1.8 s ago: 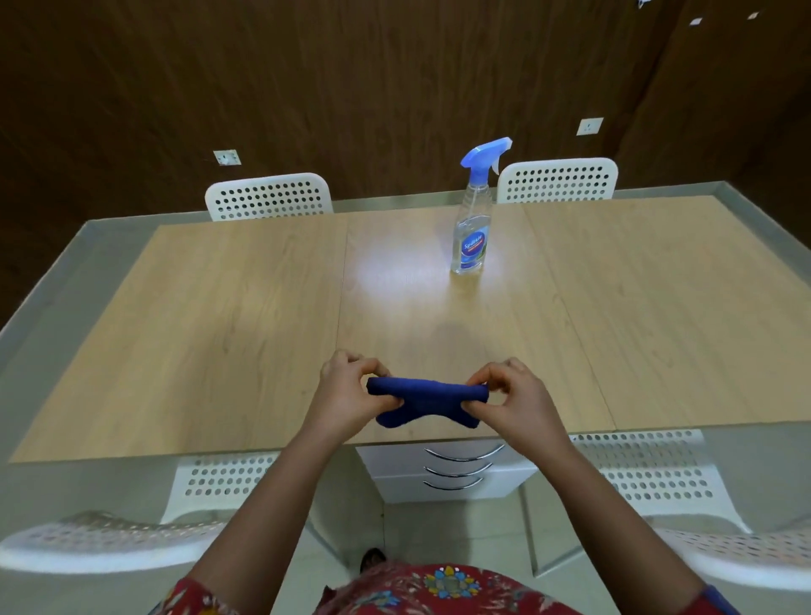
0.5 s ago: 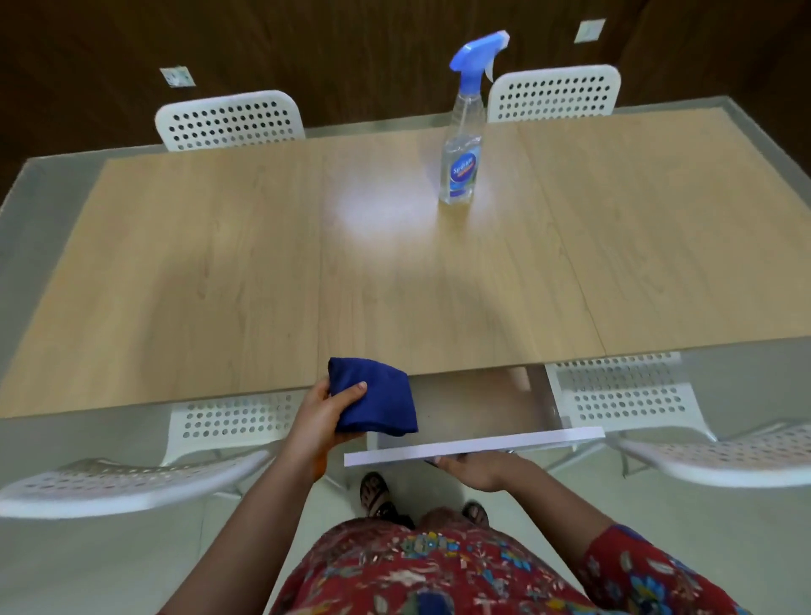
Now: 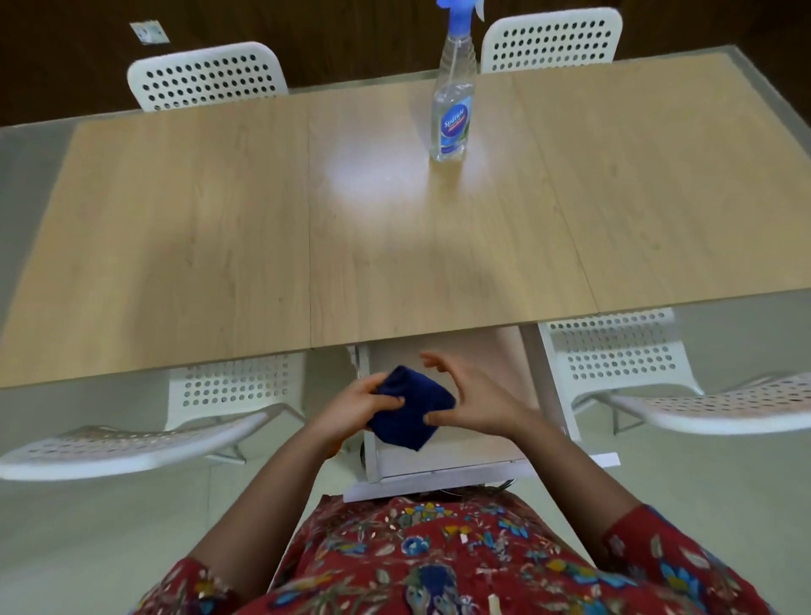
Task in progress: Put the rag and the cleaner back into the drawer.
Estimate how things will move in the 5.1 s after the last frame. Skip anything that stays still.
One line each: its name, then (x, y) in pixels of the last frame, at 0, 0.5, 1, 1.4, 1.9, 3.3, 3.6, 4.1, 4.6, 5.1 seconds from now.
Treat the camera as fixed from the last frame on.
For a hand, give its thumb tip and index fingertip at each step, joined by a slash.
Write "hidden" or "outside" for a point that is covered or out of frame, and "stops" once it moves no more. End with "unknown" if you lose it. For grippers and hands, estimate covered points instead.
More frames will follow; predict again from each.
folded blue rag: (408, 407) (423, 417) (418, 411) stops
clear spray cleaner bottle with blue nozzle: (455, 89) (455, 89) (455, 89) (455, 89) (453, 80) (453, 378) (489, 370) (483, 366) (485, 372) (485, 372)
white top drawer with metal handle: (479, 477) (479, 477) (479, 477) (479, 477) (479, 477) (479, 477) (479, 477) (479, 477) (479, 477) (476, 458)
left hand: (400, 397)/(412, 379) (368, 391)/(368, 386) (355, 277)/(356, 259) (379, 237)/(369, 214) (379, 239)/(368, 214) (367, 330)/(357, 303) (375, 338)/(358, 304) (378, 340)/(359, 304) stops
right hand: (422, 412)/(422, 364) (427, 415)/(427, 405) (440, 344)/(435, 341) (448, 196)/(447, 189) (420, 116)/(463, 96) (475, 408)/(485, 366) (473, 396)/(518, 360) (459, 389)/(514, 373) (497, 425)/(490, 438) (479, 485)/(467, 479)

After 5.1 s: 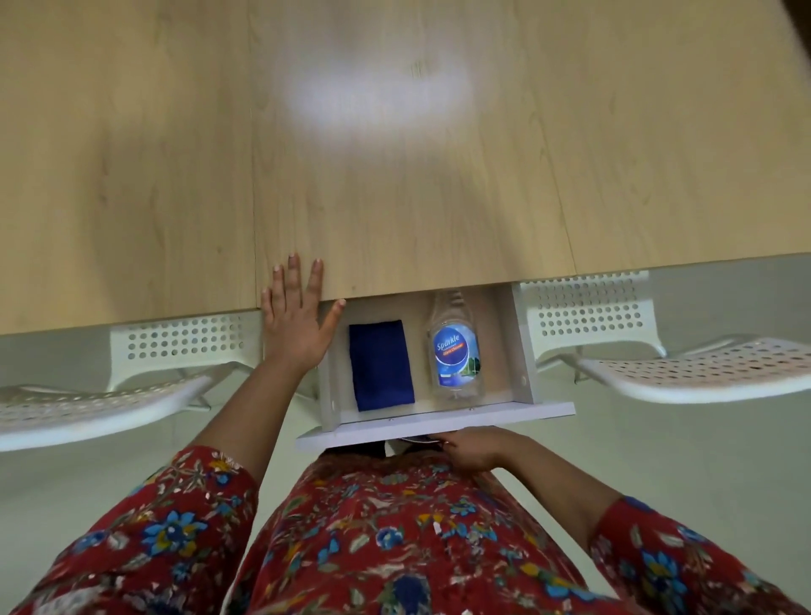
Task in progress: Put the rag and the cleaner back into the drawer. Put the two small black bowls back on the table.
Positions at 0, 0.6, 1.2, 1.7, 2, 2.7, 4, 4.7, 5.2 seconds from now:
white top drawer with metal handle: (437, 424) (420, 308) (413, 302) stops
white second drawer with metal handle: hidden (408, 322) (418, 318) (425, 324) (423, 369) (424, 407) (424, 407) (427, 407) (423, 338)
small black square bowl with pale rim: hidden hidden hidden hidden (407, 321) (413, 347) (416, 223) stops
right hand: (439, 449)/(429, 441) (419, 315)/(410, 315) (408, 340)/(401, 314) (390, 338)/(401, 335) (387, 374)/(390, 374) (427, 359)/(441, 359) (448, 237)/(447, 250) (431, 428)/(420, 409) (421, 354)/(421, 353)

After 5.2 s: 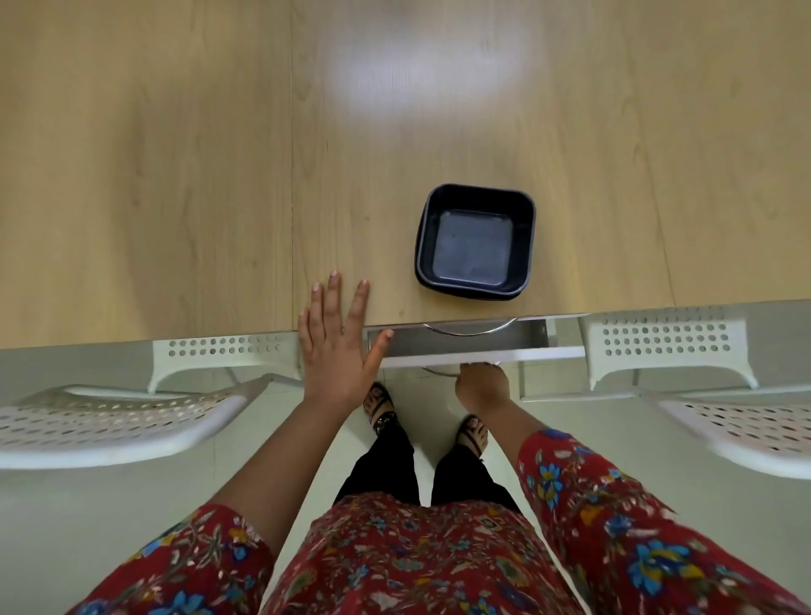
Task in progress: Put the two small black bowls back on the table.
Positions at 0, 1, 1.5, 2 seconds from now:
white second drawer with metal handle: (471, 358) (450, 341) (450, 341) hidden
small black square bowl with pale rim: (476, 241) (474, 246) (524, 201) (545, 111)
small black rounded square bowl: (465, 292) (465, 292) (468, 251) (382, 136)
left hand: (386, 330)/(358, 283) (371, 316)/(360, 285) (428, 242)/(420, 218) (333, 140)/(337, 117)
right hand: (468, 375)/(467, 372) (516, 273)/(531, 234) (570, 234)/(561, 215) (596, 126)/(582, 109)

